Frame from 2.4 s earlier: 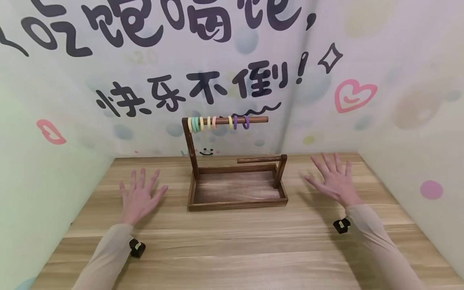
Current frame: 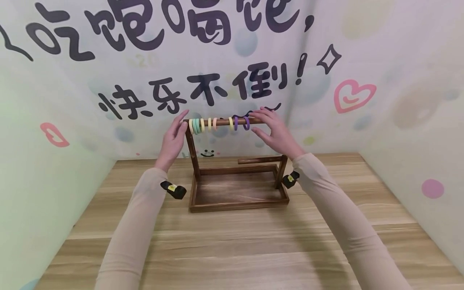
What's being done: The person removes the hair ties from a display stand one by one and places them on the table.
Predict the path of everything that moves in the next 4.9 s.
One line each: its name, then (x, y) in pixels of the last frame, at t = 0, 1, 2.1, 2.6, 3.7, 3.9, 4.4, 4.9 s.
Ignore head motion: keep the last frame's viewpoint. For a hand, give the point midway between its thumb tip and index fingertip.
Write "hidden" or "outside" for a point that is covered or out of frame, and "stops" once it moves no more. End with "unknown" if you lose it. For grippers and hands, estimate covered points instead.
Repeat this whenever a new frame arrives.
purple hair tie: (246, 122) (248, 122) (255, 121) (262, 121) (282, 128) (284, 131) (290, 138) (296, 146)
right hand: (251, 122) (244, 122) (251, 121) (258, 120) (279, 127) (282, 130) (288, 137) (295, 146)

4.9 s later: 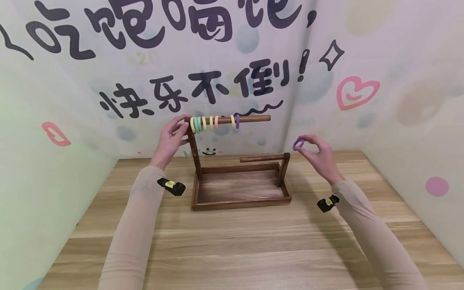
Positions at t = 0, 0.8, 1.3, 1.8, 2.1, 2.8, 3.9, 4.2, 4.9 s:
purple hair tie: (298, 144) (305, 160) (308, 170) (304, 179) (297, 183) (279, 187) (243, 195) (235, 196) (213, 203)
right hand: (297, 144) (304, 159) (307, 169) (303, 178) (297, 181) (277, 186) (242, 195) (233, 196) (213, 203)

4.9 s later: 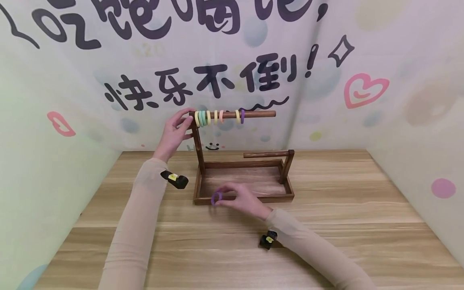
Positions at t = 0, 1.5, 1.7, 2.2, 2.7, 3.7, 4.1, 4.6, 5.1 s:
purple hair tie: (216, 198) (201, 215) stops
right hand: (215, 198) (199, 214) (200, 215) (204, 212) (208, 200) (221, 169) (230, 153) (237, 134) (245, 119)

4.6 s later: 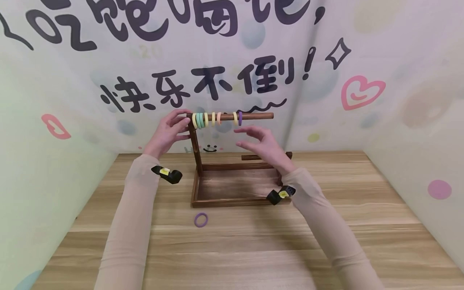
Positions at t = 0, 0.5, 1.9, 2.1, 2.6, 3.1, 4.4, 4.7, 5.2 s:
purple hair tie: (240, 118) (240, 118) (241, 118) (240, 118) (243, 118) (247, 115) (265, 114) (269, 114) (276, 114)
right hand: (235, 137) (243, 121) (239, 117) (237, 117) (240, 116) (245, 114) (263, 112) (266, 112) (273, 113)

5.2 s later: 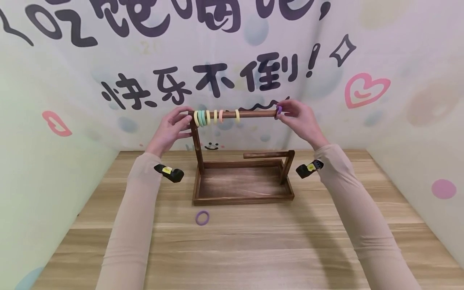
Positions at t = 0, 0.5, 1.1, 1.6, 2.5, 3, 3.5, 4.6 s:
purple hair tie: (278, 112) (283, 118) (286, 126) (279, 134) (264, 147) (257, 154) (249, 164) (233, 189)
right hand: (276, 111) (282, 117) (285, 125) (278, 132) (264, 146) (257, 154) (249, 165) (232, 188)

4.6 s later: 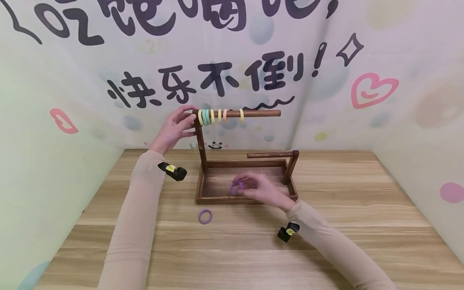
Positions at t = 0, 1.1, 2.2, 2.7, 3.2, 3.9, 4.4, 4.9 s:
purple hair tie: (236, 188) (220, 212) (217, 216) stops
right hand: (236, 187) (219, 212) (218, 215) (219, 214) (222, 211) (229, 199) (238, 182) (248, 152)

